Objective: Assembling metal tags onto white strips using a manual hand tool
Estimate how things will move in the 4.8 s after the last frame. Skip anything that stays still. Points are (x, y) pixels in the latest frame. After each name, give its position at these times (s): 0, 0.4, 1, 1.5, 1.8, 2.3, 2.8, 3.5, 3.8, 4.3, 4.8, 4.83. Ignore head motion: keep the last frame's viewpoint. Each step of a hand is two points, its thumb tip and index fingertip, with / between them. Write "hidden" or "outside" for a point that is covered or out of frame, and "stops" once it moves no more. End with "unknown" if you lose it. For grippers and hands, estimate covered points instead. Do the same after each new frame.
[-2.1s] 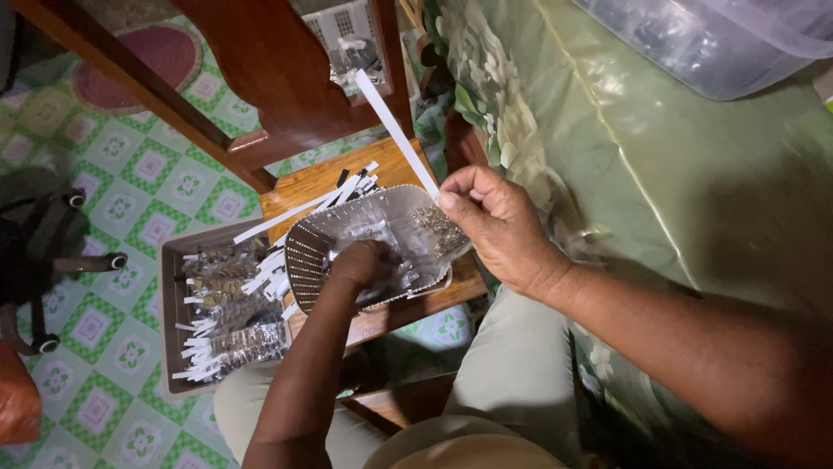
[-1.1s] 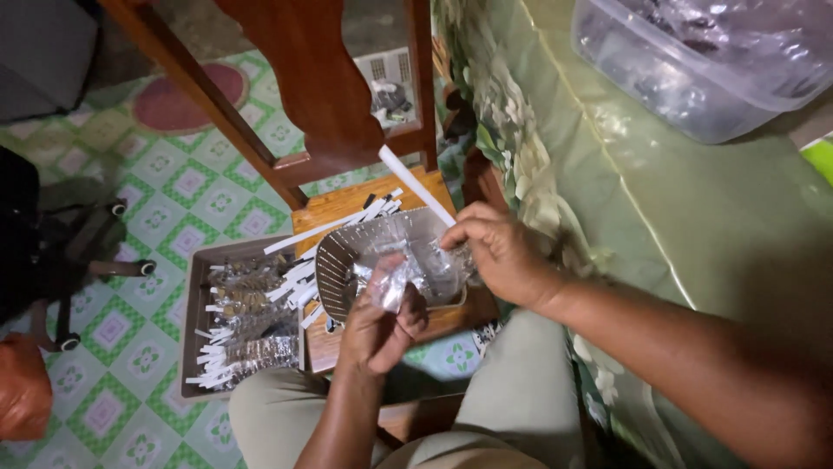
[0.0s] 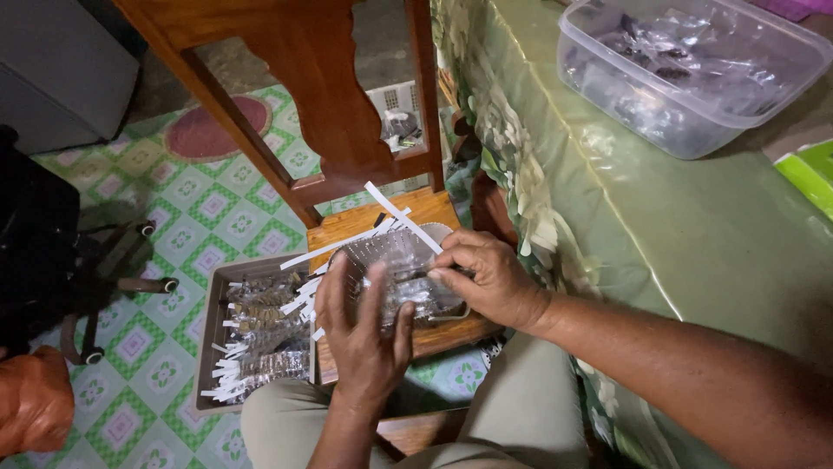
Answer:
white strip with attached packets: (416, 231) (416, 235) (415, 236) (411, 249) (401, 262) (400, 269) (399, 270) (407, 274) (407, 273) (415, 264) (423, 255) (422, 256)
small clear plastic packet: (406, 276) (407, 271) (408, 282) (400, 292) (425, 297) (430, 304) (434, 310) (441, 311) (442, 311) (444, 305) (444, 294) (443, 294)
left hand: (409, 303)/(380, 265) (414, 303)/(384, 276) (400, 294)/(394, 275) (380, 305)/(385, 315) (409, 285)/(408, 293) (411, 281)/(407, 293) (410, 282)/(405, 295) (415, 283)/(406, 295) (418, 286)/(411, 296) (293, 297)/(292, 297) (353, 329)/(338, 333) (352, 329)/(337, 333)
right hand: (431, 273)/(430, 265) (431, 273)/(432, 270) (432, 277)/(428, 272) (442, 276)/(419, 244) (439, 284)/(413, 261) (446, 284)/(411, 259) (444, 284)/(410, 254) (433, 292)/(427, 282) (436, 291)/(430, 284) (440, 281)/(433, 273) (442, 276)/(438, 266) (442, 276)/(438, 266)

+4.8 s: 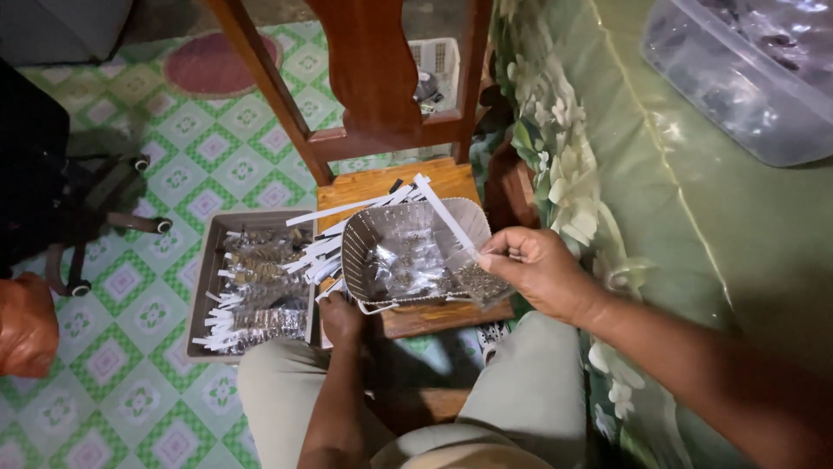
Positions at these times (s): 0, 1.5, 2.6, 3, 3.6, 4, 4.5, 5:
white strip with attached packets: (459, 236) (440, 284) (439, 296) (435, 297) (426, 296) (430, 300) (429, 284) (438, 258)
metal stapler: (333, 292) (405, 286) (409, 293) (406, 297) (402, 298) (408, 303) (407, 288) (364, 263)
left hand: (356, 297)/(341, 299) (447, 315)/(422, 265) (453, 311)/(434, 276) (451, 309)/(431, 282) (451, 304)/(437, 284) (454, 311)/(438, 296) (447, 298)/(442, 287) (402, 276)/(387, 265)
right hand: (480, 261)/(476, 250) (474, 288)/(473, 284) (475, 299)/(470, 294) (473, 297)/(465, 291) (459, 314)/(453, 268) (467, 310)/(458, 274) (462, 305)/(454, 275) (479, 271)/(466, 242)

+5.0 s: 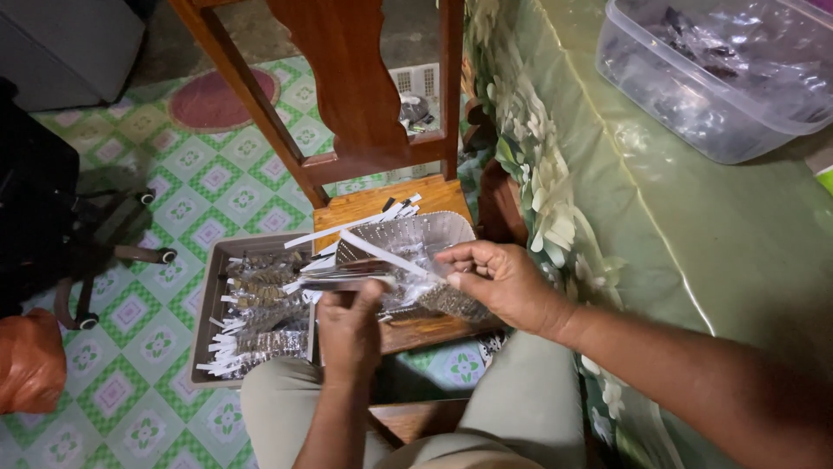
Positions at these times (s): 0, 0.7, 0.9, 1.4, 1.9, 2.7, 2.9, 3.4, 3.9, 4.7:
white strip with attached packets: (414, 268) (444, 224) (452, 218) (469, 198) (471, 182) (461, 195) (457, 202) (443, 215) (440, 216) (426, 233)
metal stapler: (346, 278) (340, 298) (339, 303) (336, 313) stops
small clear plastic packet: (446, 300) (464, 273) (465, 270) (471, 246) (477, 237) (472, 248) (469, 253) (462, 263) hidden hidden
small clear plastic packet: hidden hidden hidden hidden hidden (394, 275) (384, 287) (389, 282) (389, 283) (449, 267)
left hand: (381, 287)/(368, 278) (344, 311)/(339, 313) (353, 313)/(345, 313) (322, 267)/(320, 262) (416, 281)/(400, 271) (379, 293)/(388, 238) (379, 316)/(379, 281) (394, 289)/(388, 267) (380, 289)/(380, 288) (437, 247)/(424, 246)
right hand: (452, 279)/(439, 251) (471, 252)/(467, 238) (474, 247)/(475, 234) (482, 227)/(485, 215) (487, 218)/(491, 205) (480, 226)/(482, 214) (477, 229)/(477, 217) (468, 241)/(467, 227) (466, 243)/(466, 235) (457, 262)/(448, 243)

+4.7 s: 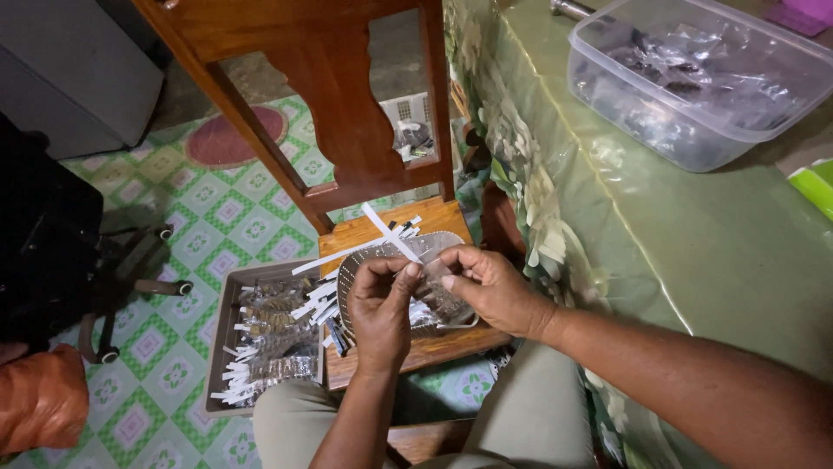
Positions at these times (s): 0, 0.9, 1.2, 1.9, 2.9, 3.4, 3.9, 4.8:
white strip with attached packets: (409, 253) (414, 257) (417, 256) (416, 259) (428, 257) (429, 250) (430, 254) (404, 286)
metal stapler: (338, 337) (338, 337) (338, 337) (338, 337) (335, 335) (334, 333) (335, 331) (352, 299)
small clear plastic packet: (432, 284) (440, 298) (441, 298) (439, 300) (438, 291) (438, 290) (438, 290) hidden
left hand: (417, 265)/(406, 265) (423, 270)/(413, 273) (428, 269)/(418, 274) (431, 270)/(415, 268) (300, 281)/(301, 284) (353, 340)/(334, 348) (351, 336)/(347, 346) (393, 318)/(380, 287)
right hand: (440, 279)/(431, 262) (434, 283)/(435, 269) (435, 285)/(434, 273) (434, 288)/(431, 277) (443, 279)/(441, 272) (447, 277)/(445, 270) (446, 277)/(443, 271) (438, 307)/(434, 303)

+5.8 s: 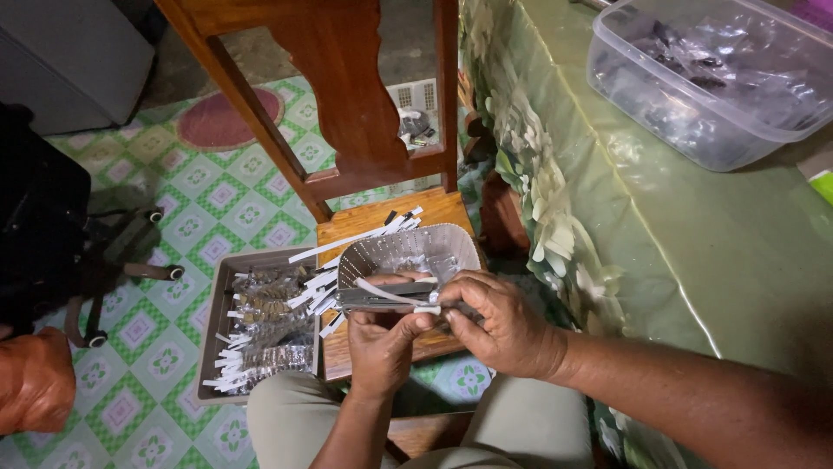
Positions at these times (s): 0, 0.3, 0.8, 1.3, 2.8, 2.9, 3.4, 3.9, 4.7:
white strip with attached packets: (409, 301) (411, 301) (410, 312) (411, 305) (461, 227) stops
metal stapler: (387, 297) (386, 301) (384, 312) (383, 310) (341, 331) (342, 331) hidden hidden hidden
left hand: (427, 318)/(408, 285) (425, 316)/(408, 290) (426, 322)/(415, 299) (423, 317)/(411, 295) (360, 338)/(339, 346) (365, 340)/(343, 346) (321, 316)/(313, 310) (396, 286)/(383, 276) (398, 284)/(381, 283)
right hand: (450, 312)/(444, 307) (450, 312)/(441, 302) (440, 323)/(434, 293) (439, 320)/(429, 283) (467, 252)/(469, 236) (468, 250)/(470, 234) stops

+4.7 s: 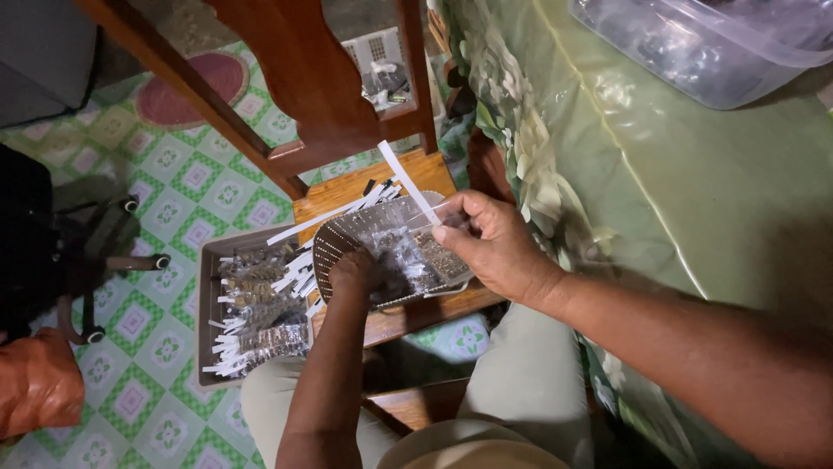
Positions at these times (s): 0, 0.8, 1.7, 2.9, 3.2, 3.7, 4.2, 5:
white strip with attached packets: (424, 206) (424, 207) (422, 212) (410, 232) (394, 247) (387, 255) (383, 256) (393, 254)
small clear plastic packet: hidden (367, 258) (386, 275) (379, 289) (401, 270) (414, 284) (415, 288) (423, 293)
left hand: (380, 262)/(363, 262) (366, 256)/(365, 255) (373, 275)/(373, 266) (353, 304)/(363, 288) (380, 273)/(382, 267) (396, 266)/(350, 237) (394, 263)/(341, 233) (406, 266)/(355, 232)
right hand: (437, 231)/(432, 212) (436, 232)/(431, 214) (436, 239)/(432, 221) (426, 257)/(424, 243) (423, 270)/(410, 249) (418, 278)/(404, 259) (418, 287)/(404, 270) (421, 270)/(418, 262)

